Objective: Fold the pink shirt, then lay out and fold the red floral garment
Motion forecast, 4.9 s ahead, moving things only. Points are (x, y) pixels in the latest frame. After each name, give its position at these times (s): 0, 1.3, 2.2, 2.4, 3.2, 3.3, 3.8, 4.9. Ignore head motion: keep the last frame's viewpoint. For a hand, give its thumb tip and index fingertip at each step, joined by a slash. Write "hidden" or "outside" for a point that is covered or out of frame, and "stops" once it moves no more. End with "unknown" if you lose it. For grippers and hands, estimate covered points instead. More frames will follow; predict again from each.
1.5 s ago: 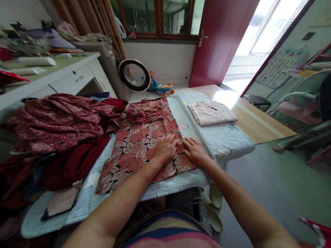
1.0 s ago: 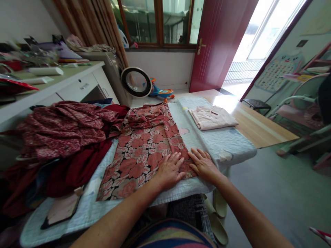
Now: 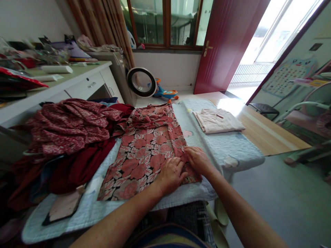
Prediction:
red floral garment with large roses: (150, 147) (152, 146) (153, 141) stops
left hand: (188, 175)/(186, 167) (174, 133)/(178, 131) (171, 124)/(172, 124) (170, 125)/(170, 124) stops
right hand: (188, 155)/(182, 152) (171, 131)/(168, 129) (178, 122)/(177, 123) (171, 116)/(169, 113) (168, 110)/(168, 109) stops

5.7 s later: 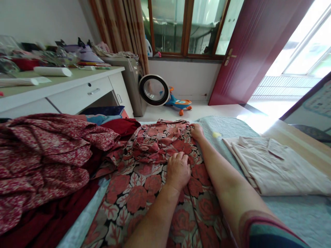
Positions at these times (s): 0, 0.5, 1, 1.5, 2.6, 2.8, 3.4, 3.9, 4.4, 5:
left hand: (188, 164)/(189, 160) (188, 165)/(190, 160) (188, 165)/(190, 160) (192, 165)/(195, 160) (160, 147)/(158, 140) (152, 149)/(151, 145) (105, 138)/(92, 131) (141, 158)/(143, 157) (151, 155)/(146, 159) (140, 159)/(140, 163)
right hand: (191, 128)/(189, 126) (190, 134)/(189, 132) (194, 135)/(191, 136) (193, 131)/(191, 131) (183, 139)/(179, 135) (181, 141)/(179, 134) stops

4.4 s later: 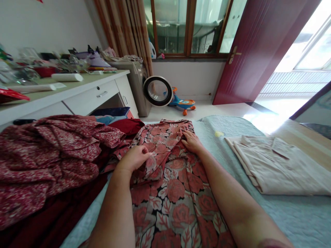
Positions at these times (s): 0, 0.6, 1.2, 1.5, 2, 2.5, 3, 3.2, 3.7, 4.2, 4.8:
red floral garment with large roses: (164, 176) (163, 180) (162, 183) (162, 184) stops
left hand: (153, 153)/(149, 157) (143, 156)/(144, 160) (139, 168)/(148, 157) (141, 155)/(143, 157) (139, 164)/(141, 165) (132, 147)/(132, 149) (127, 163)/(125, 159) (124, 156)/(122, 149) (118, 157)/(117, 150) (141, 178)/(147, 168) (125, 181)/(127, 174)
right hand: (182, 140)/(181, 132) (182, 140)/(181, 133) (182, 140)/(181, 133) (182, 140)/(181, 133) (181, 140)/(181, 132) (181, 140)/(181, 133) (182, 140)/(181, 133) (181, 140)/(181, 132) (181, 141)/(181, 132) (179, 143)/(181, 132) (184, 139)/(186, 141)

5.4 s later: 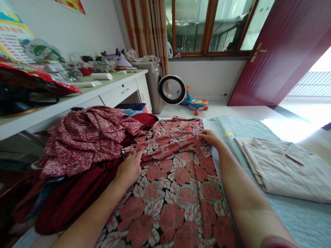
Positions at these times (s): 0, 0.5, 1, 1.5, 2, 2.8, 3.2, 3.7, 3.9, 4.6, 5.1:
red floral garment with large roses: (171, 172) (169, 176) (167, 181) stops
left hand: (136, 164)/(143, 154) (135, 166)/(140, 159) (132, 156)/(137, 154) (128, 149)/(132, 146) (129, 156)/(132, 152) (135, 158)/(138, 157) (131, 161)/(137, 159) (141, 168)/(141, 167) (144, 170)/(142, 171) (132, 146)/(135, 141) (138, 170)/(143, 163)
right hand: (201, 136)/(200, 138) (202, 137)/(202, 138) (191, 152)/(189, 150) (196, 150)/(192, 150) (195, 151)/(192, 151) (192, 150)/(191, 150) stops

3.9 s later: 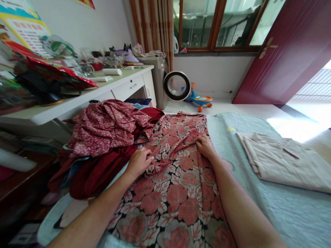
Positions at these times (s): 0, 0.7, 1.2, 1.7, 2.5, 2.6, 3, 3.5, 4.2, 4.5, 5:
red floral garment with large roses: (173, 168) (173, 167) (172, 167) (173, 167) (172, 165) (172, 164) (172, 163) (174, 162) (175, 158) (176, 156) (175, 155)
left hand: (153, 156)/(151, 158) (143, 135)/(145, 131) (148, 156)/(151, 151) (143, 151)/(149, 149) (152, 139)/(151, 139) (152, 139)/(151, 139) (151, 135)/(151, 132) (184, 145)/(184, 137) (193, 134)/(190, 129) (206, 140)/(202, 134) (207, 141)/(202, 135)
right hand: (197, 142)/(194, 142) (197, 142)/(193, 142) (198, 143)/(195, 141) (197, 143)/(194, 143) (196, 142)/(194, 143) (196, 142)/(194, 143) (196, 139)/(194, 141) (198, 137)/(195, 141) (204, 134)/(198, 137) (222, 133)/(216, 133) (225, 133)/(224, 135)

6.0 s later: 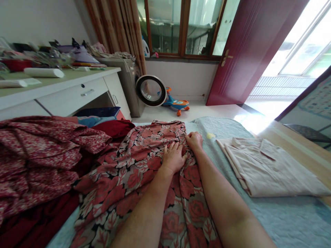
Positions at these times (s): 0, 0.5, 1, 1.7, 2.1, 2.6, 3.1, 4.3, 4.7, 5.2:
red floral garment with large roses: (151, 179) (150, 179) (150, 179) (150, 178) (150, 178) (151, 179) (150, 178) (148, 184) (148, 187) (148, 194)
left hand: (187, 155)/(184, 146) (187, 156)/(184, 148) (186, 152)/(185, 148) (186, 157)/(188, 151) (187, 158)/(189, 152) (188, 159)/(190, 155) (186, 159)/(189, 160) (182, 156)/(183, 155) stops
right hand: (186, 136)/(187, 138) (184, 137)/(181, 133) (185, 138)/(184, 136) (183, 137)/(182, 136) (188, 133)/(190, 130) (193, 127)/(192, 128) (191, 129)/(188, 130) (202, 136)/(196, 139) (204, 143)/(200, 146) (192, 182)/(188, 170)

